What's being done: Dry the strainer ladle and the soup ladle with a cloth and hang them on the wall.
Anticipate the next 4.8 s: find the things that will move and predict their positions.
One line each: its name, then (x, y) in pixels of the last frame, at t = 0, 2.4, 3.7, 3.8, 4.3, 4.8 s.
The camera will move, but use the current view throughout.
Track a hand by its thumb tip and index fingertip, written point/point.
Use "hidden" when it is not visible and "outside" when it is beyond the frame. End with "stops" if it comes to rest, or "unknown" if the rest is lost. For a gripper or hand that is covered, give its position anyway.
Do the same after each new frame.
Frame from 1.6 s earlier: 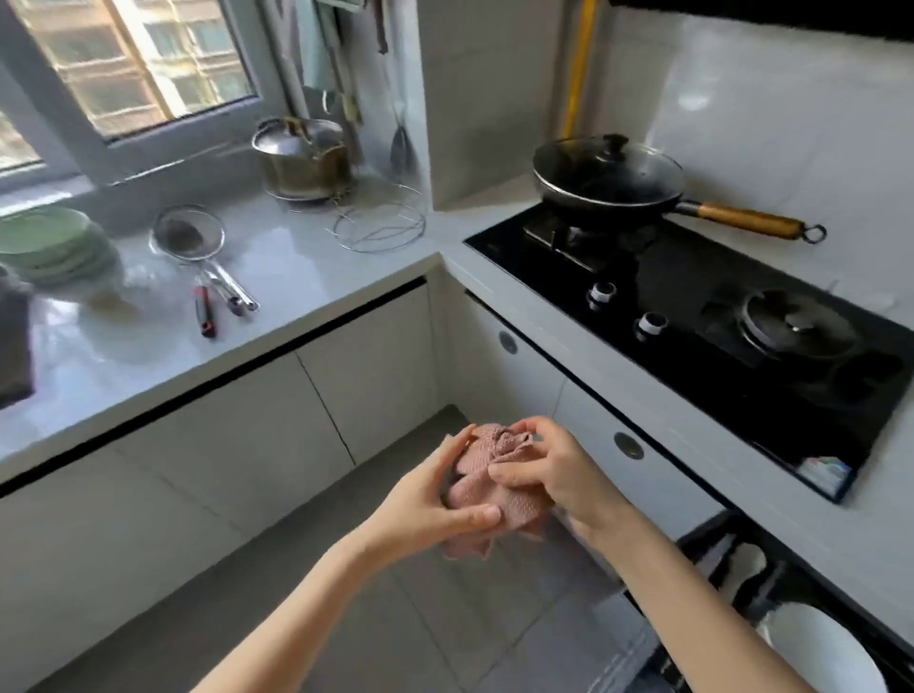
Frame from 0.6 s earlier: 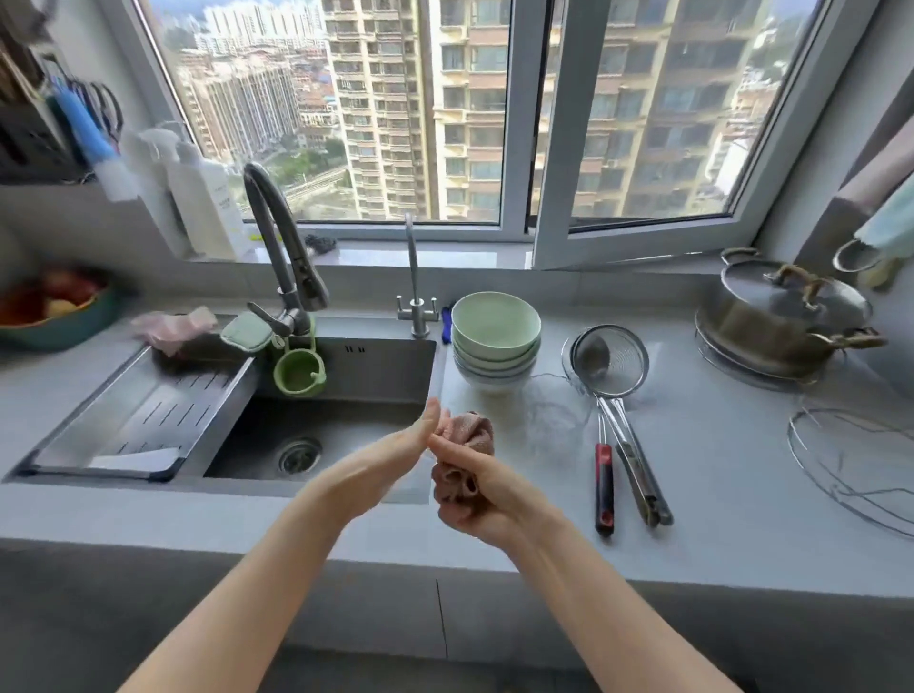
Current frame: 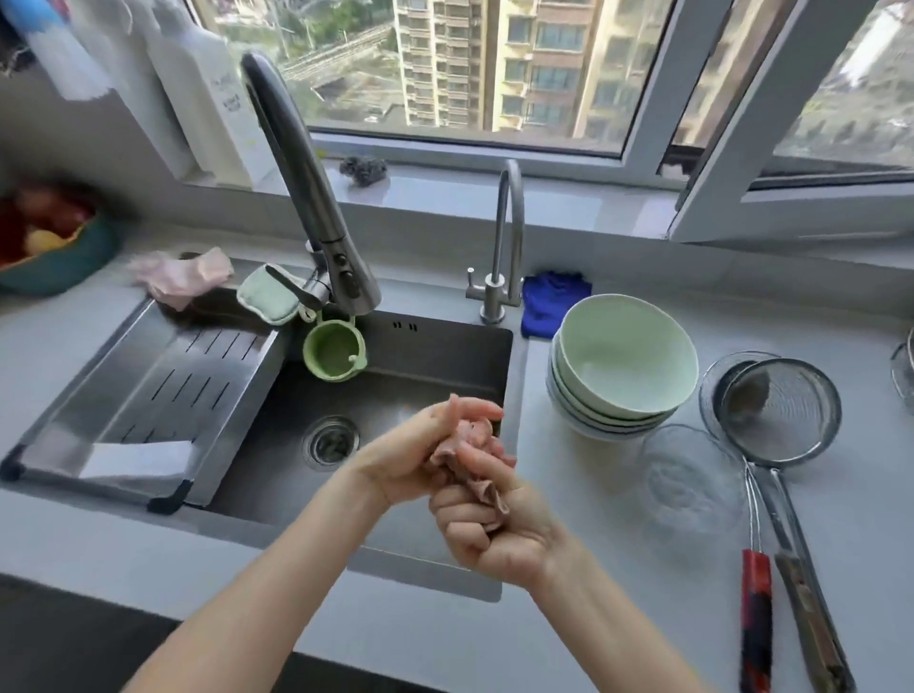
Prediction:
pink cloth: (468, 464) (459, 424) outside outside outside outside
steel fine-mesh strainer ladle: (781, 413) (781, 413) (778, 416) (775, 414) (765, 415) (809, 419)
left hand: (473, 403)/(508, 416) (472, 359)/(471, 395) (781, 526)/(753, 526) (778, 503)/(750, 502) (784, 505)/(769, 500) (805, 483)/(832, 495)

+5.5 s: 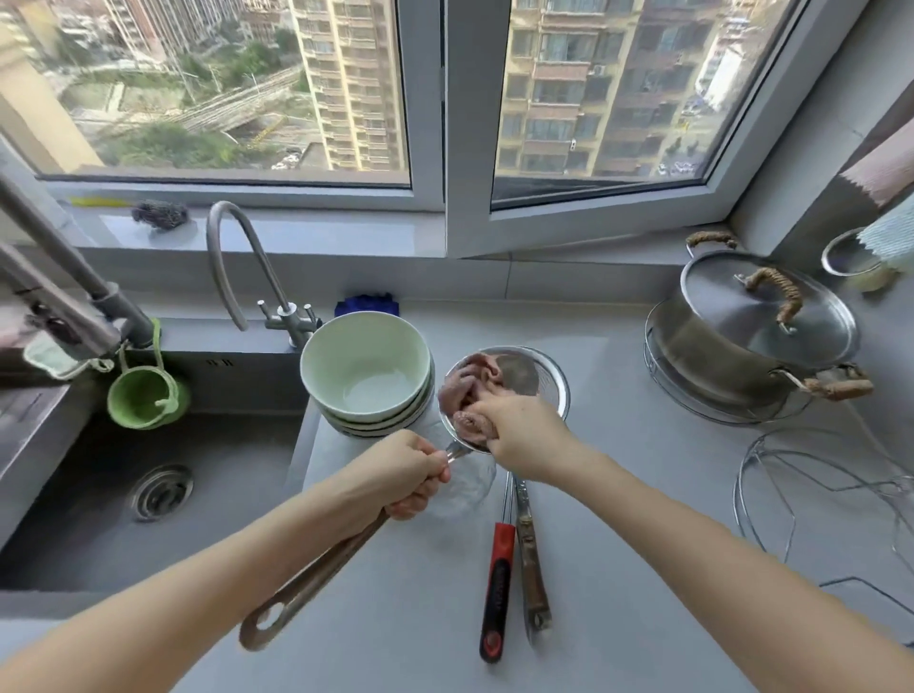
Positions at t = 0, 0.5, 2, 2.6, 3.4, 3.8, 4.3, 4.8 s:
pink cloth: (471, 394) (609, 306) (557, 358) (575, 346) (517, 338) (548, 316) (601, 309) (478, 402)
steel fine-mesh strainer ladle: (500, 400) (486, 450) (525, 455) (509, 432) (502, 380) (481, 315) (534, 318) (565, 324)
left hand: (445, 449)/(443, 472) (416, 475)/(411, 505) (461, 455)/(470, 463) (471, 422)/(469, 437) (496, 401)/(488, 406) (483, 343)/(494, 366) (485, 345)/(491, 371) (488, 261)/(554, 301)
right hand: (479, 429)/(460, 414) (610, 291)/(603, 292) (520, 347)/(522, 361) (580, 330)/(557, 339) (502, 317)/(501, 299) (552, 274)/(532, 296) (595, 278)/(565, 259) (468, 440)/(470, 392)

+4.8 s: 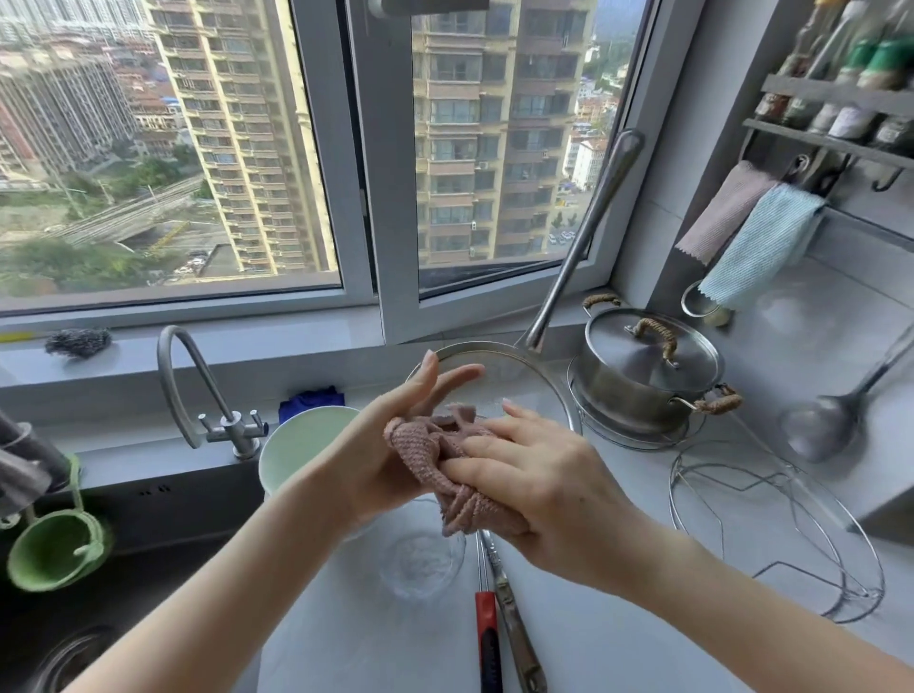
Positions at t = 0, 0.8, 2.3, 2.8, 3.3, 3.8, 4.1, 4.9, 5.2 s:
pink cloth: (450, 469) (480, 424) (565, 412) (553, 493) (559, 417) (609, 325) (749, 282) (812, 341) (870, 313)
steel fine-mesh strainer ladle: (507, 393) (512, 437) (524, 458) (491, 484) (500, 522) (510, 541) (501, 502) (741, 442) (825, 394)
left hand: (439, 353)/(494, 375) (467, 473)/(508, 409) (422, 341)/(473, 364) (434, 364)/(446, 394) (495, 457)/(513, 458) (523, 460)/(537, 470) (528, 430)/(541, 438) (674, 348)/(678, 345) (697, 322)/(709, 319)
right hand: (449, 503)/(441, 462) (501, 447)/(476, 423) (565, 428)/(550, 409) (529, 508)/(536, 491) (548, 402)/(537, 413) (590, 311)/(602, 312) (749, 247)/(745, 257) (781, 337)/(809, 322) (833, 316)/(865, 314)

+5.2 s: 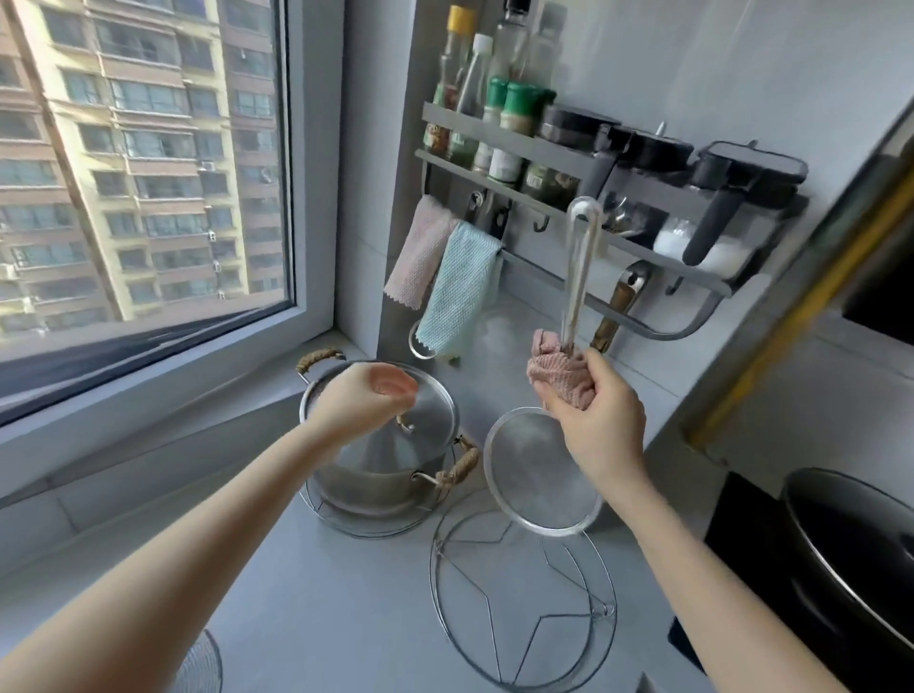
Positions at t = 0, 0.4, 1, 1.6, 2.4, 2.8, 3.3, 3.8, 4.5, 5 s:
pink cloth: (560, 372) (535, 365) (515, 355) (513, 326) (521, 361) (427, 437) outside outside outside outside
steel fine-mesh strainer ladle: (543, 470) (522, 437) (486, 426) (487, 400) (482, 388) stops
left hand: (412, 399)/(423, 393) (443, 363)/(450, 359) (472, 279)/(496, 232) (441, 262)/(489, 224) (414, 280)/(448, 234) (239, 386)/(276, 333) outside outside outside outside
right hand: (532, 378)/(556, 372) (521, 378)/(542, 357) (500, 362)/(512, 351) (498, 335)/(503, 316) (500, 366)/(532, 353) (397, 461)/(424, 400) outside outside outside outside

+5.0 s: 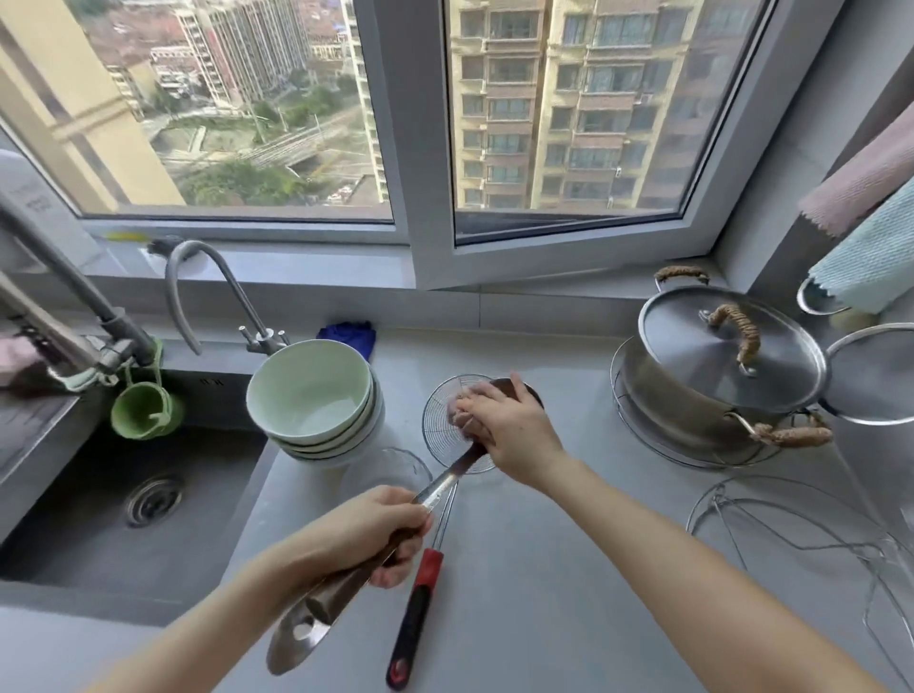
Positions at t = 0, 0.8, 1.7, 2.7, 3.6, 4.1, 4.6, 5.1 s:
pink cloth: (474, 407) (514, 366) (588, 336) (556, 353) (576, 369) (549, 458) (595, 555) (806, 523)
steel soup ladle with wooden handle: (428, 497) (418, 468) (427, 417) (445, 397) (520, 423) (559, 458) (527, 478) (615, 430)
left hand: (426, 515)/(422, 525) (414, 490)/(399, 501) (414, 416)/(392, 437) (426, 415)/(404, 436) (472, 434)/(470, 480) (458, 321)/(457, 333) (417, 351)/(433, 348) (444, 343)/(458, 332)
right hand: (477, 431)/(461, 407) (537, 388)/(530, 383) (581, 322)/(578, 311) (562, 307)/(545, 323) (553, 363)/(563, 374) (530, 478)/(522, 466) (573, 610)/(570, 567) (768, 590)/(767, 501)

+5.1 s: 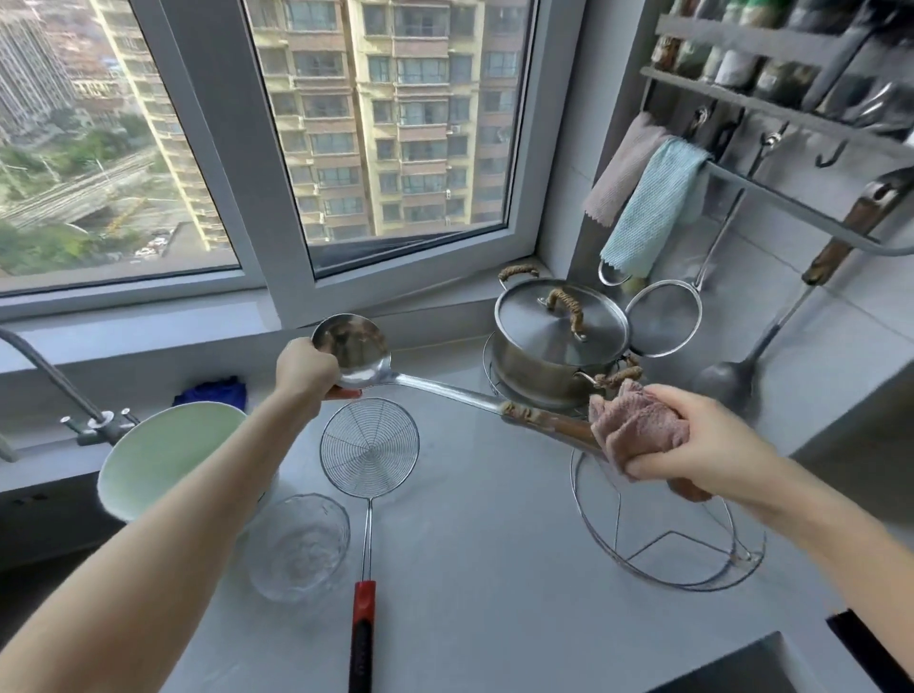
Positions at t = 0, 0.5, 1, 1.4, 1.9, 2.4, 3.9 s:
pink cloth: (636, 427) (870, 349) (847, 240) (800, 239) (812, 323) (799, 330) (808, 325)
steel soup ladle with wooden handle: (500, 407) (663, 381) (710, 356) (664, 358) (663, 354) (687, 343) (733, 282)
left hand: (330, 372)/(342, 359) (495, 448)/(500, 440) (544, 404)/(544, 391) (678, 357)/(681, 350) (690, 325)/(685, 317) (719, 313)/(714, 307) (764, 254)/(760, 244)
right hand: (626, 484)/(610, 421) (831, 311)/(831, 316) (783, 259)/(841, 226) (741, 250)/(783, 218) (795, 287)/(797, 304) (785, 299)/(812, 281) (784, 306)/(842, 274)

